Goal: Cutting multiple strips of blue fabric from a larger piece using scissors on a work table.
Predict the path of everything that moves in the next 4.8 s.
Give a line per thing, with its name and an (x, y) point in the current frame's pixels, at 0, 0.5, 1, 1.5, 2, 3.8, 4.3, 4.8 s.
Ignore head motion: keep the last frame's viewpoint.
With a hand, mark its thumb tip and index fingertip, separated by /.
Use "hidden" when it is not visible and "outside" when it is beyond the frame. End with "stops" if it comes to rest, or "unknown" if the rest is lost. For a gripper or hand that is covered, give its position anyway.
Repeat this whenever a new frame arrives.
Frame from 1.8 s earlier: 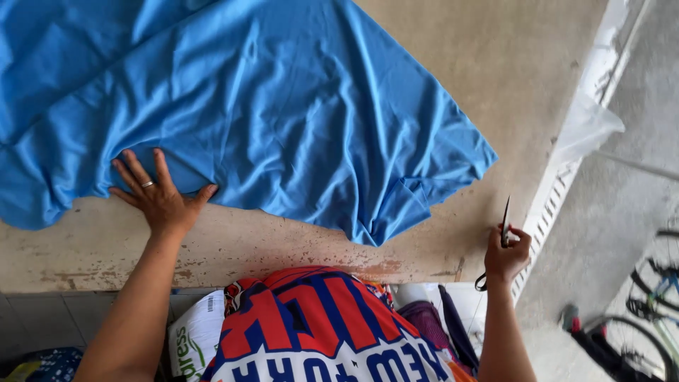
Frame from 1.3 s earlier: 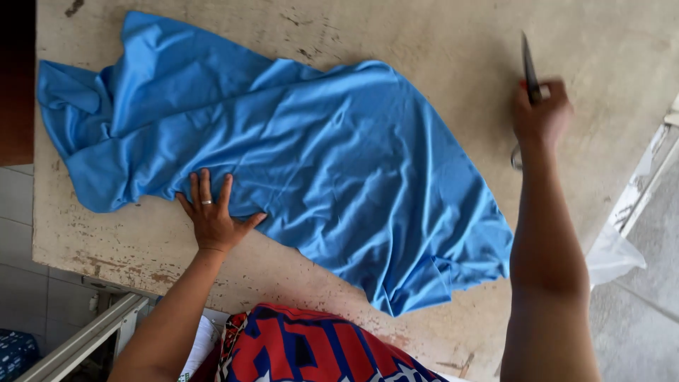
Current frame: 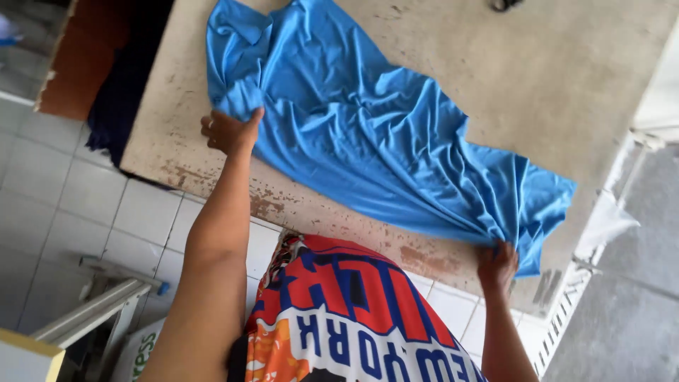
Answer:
large piece of blue fabric: (371, 138) (351, 168) (399, 128) (405, 116) (391, 143) (398, 132) (379, 124) (370, 150)
left hand: (253, 103)/(221, 114) (64, 37)/(61, 28) unknown
right hand: (493, 252)/(495, 244) (647, 295)/(652, 281) (600, 135)/(620, 128) (500, 214)/(532, 204) (497, 258)/(527, 262) unknown

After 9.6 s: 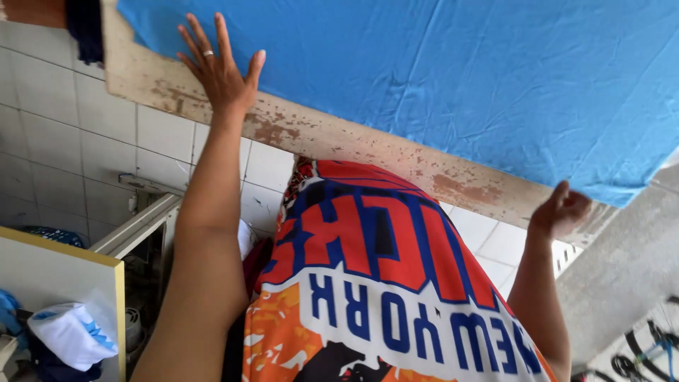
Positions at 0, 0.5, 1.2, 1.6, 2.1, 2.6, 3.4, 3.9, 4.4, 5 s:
large piece of blue fabric: (414, 58) (423, 53) (401, 61) (414, 51) (422, 49) (425, 47) (422, 45) (424, 53) (434, 61) (441, 46)
left hand: (261, 52)/(215, 16) (173, 35)/(165, 43) (166, 39)/(159, 43) (197, 35)/(176, 38) (373, 91)/(340, 45) (369, 90)/(336, 44) (377, 96)/(341, 49) outside unknown
right hand: (568, 182)/(570, 193) (556, 173)/(558, 183) (567, 173)/(568, 179) (582, 198)/(578, 205) (633, 201)/(631, 208) (637, 207)/(633, 208) outside outside (651, 60)/outside (456, 151)/(485, 133)

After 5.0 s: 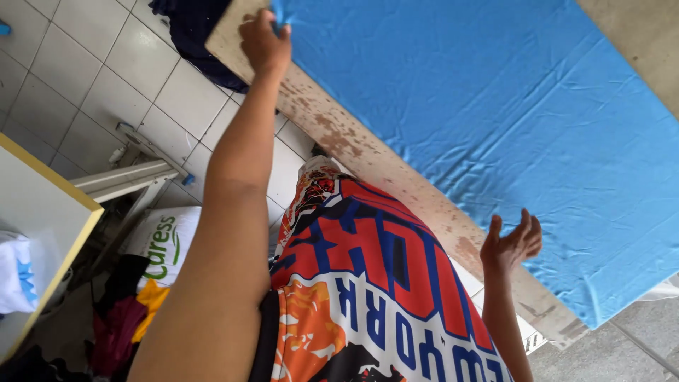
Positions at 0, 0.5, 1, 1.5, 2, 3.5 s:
large piece of blue fabric: (504, 127) (474, 101) (492, 116) (513, 106) (513, 106) (563, 165)
left hand: (285, 25)/(273, 22) (273, 14)/(262, 1) (360, 74)/(356, 20) (372, 79)/(367, 23) (401, 44)/outside outside
right hand: (497, 218)/(524, 212) (460, 192)/(489, 190) (539, 226)/(570, 241) (596, 184)/(627, 188) (662, 81)/outside (567, 305)/(560, 303)

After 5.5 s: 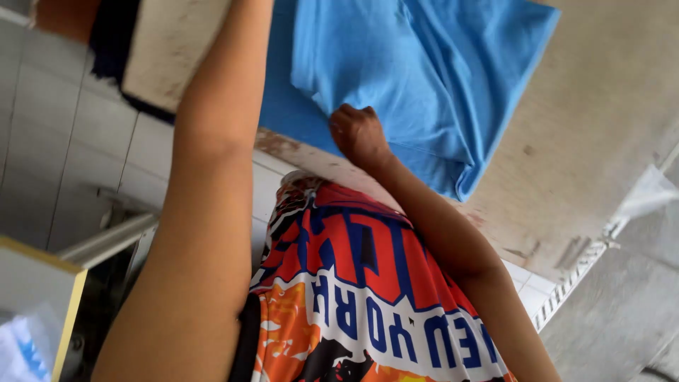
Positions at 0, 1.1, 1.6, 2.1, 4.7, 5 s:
large piece of blue fabric: (403, 80) (388, 104) (392, 113) (389, 90) (392, 76) (385, 80)
right hand: (335, 126)/(338, 132) (395, 160)/(397, 151) (408, 187)/(438, 171) (430, 185)/(427, 181) (445, 190)/(452, 186) (445, 192)/(452, 188)

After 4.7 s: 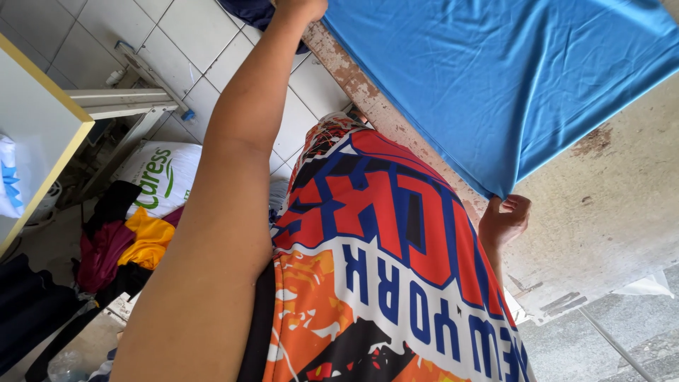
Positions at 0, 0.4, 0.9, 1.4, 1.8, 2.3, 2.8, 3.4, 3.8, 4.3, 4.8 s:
large piece of blue fabric: (504, 58) (504, 60) (497, 64) (468, 99) (457, 82) (516, 64) (566, 46) (483, 72) (502, 68) stops
right hand: (500, 200)/(509, 200) (499, 202)/(509, 202) (515, 208)/(519, 207) (502, 207)/(507, 206) (567, 232)/(566, 227) outside outside (508, 229)/(513, 220) (561, 164)/(603, 162) outside outside

